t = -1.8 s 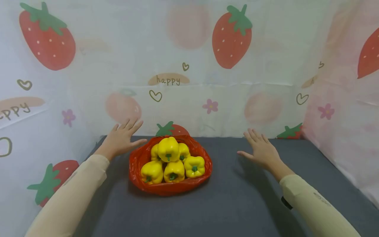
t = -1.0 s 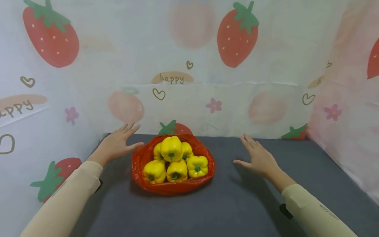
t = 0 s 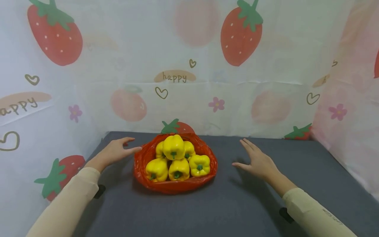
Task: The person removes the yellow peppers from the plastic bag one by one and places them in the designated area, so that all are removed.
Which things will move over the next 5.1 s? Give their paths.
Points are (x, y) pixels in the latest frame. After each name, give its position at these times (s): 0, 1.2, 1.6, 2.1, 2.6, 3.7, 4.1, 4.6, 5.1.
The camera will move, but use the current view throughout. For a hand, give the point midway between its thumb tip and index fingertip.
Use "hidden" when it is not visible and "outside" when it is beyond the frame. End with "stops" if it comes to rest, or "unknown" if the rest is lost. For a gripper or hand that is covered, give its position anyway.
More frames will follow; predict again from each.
left hand: (140, 142) (140, 147) (142, 148) stops
right hand: (232, 150) (218, 147) (212, 146) (208, 144) (202, 144) (179, 144) (177, 144) (173, 141) (170, 140)

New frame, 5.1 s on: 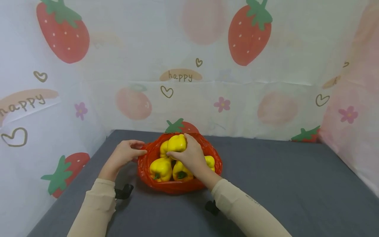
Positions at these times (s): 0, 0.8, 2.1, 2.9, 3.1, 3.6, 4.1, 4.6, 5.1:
yellow bell pepper: (177, 145) (178, 145) (212, 138) (233, 143) (237, 144) (241, 147) (241, 150) (240, 153) (241, 154)
right hand: (175, 140) (175, 140) (208, 134) (228, 138) (232, 138) (235, 142) (236, 145) stops

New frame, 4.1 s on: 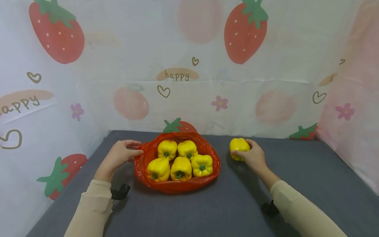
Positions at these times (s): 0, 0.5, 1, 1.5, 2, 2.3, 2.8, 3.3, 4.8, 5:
right hand: (234, 143) (233, 145) (234, 146) (235, 147) (235, 147) (236, 139) (222, 143) (208, 149) (198, 155) (198, 155)

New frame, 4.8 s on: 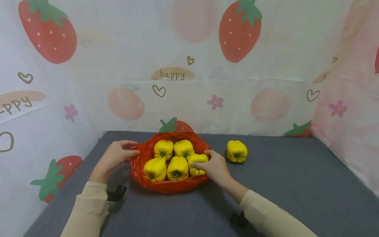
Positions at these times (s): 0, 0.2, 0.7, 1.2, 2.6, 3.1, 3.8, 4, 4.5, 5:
yellow bell pepper: (198, 165) (198, 165) (198, 164) (200, 162) (223, 154) (237, 147) (252, 144) (255, 144) (260, 145) (265, 146)
right hand: (195, 154) (195, 154) (194, 155) (197, 151) (219, 144) (232, 138) (245, 136) (248, 135) (254, 136) (259, 136)

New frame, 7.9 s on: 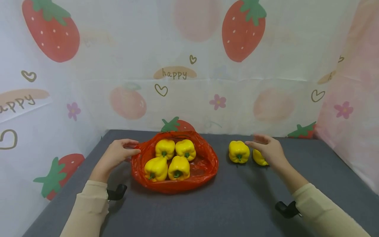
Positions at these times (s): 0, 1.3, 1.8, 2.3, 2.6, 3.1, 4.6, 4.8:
yellow bell pepper: (179, 168) (179, 168) (179, 168) (179, 168) (179, 168) (179, 168) (191, 162) (194, 162)
right hand: (243, 136) (195, 151) (185, 156) (181, 162) (178, 162) (179, 162) (189, 155) (193, 155)

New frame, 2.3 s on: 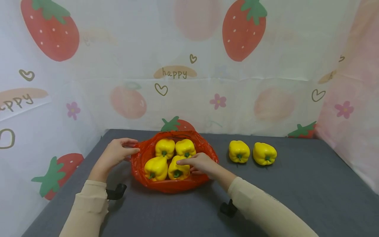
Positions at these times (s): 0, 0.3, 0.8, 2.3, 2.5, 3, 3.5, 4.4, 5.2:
yellow bell pepper: (179, 168) (179, 168) (179, 168) (191, 162) (194, 162) (208, 162) (223, 165) (239, 176) (245, 181)
right hand: (181, 162) (178, 162) (179, 162) (189, 155) (193, 155) (206, 154) (219, 156) (235, 168) (241, 172)

